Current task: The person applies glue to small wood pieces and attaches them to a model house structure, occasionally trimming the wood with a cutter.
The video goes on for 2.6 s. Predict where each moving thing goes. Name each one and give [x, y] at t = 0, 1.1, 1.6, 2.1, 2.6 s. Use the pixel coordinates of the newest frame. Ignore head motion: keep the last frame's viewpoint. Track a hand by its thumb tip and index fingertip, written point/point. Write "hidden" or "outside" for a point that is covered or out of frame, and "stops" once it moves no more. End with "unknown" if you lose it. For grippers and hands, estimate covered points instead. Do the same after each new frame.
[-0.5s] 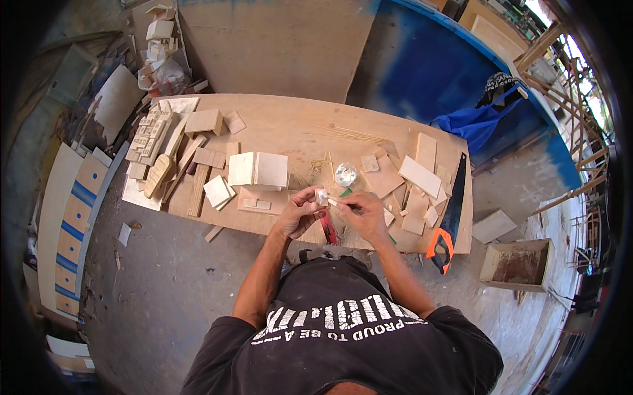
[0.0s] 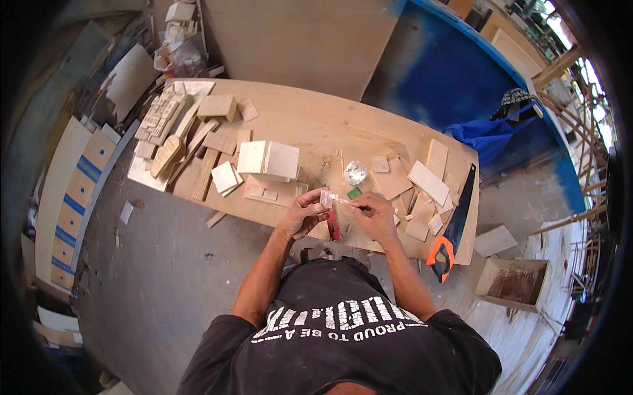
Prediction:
small wood piece: [326, 198] [258, 205] [259, 206] [270, 188] hidden
thin wooden glue applicator stick: [342, 201] [273, 204] [272, 204] hidden hidden
left hand: [320, 206]/[327, 189] [268, 206]/[260, 193] [267, 206]/[263, 195] [269, 192]/[269, 180] [270, 191]/[270, 180]
right hand: [350, 211]/[349, 206] [277, 209]/[280, 205] [275, 205]/[277, 199] [280, 189]/[282, 182] [281, 188]/[283, 181]

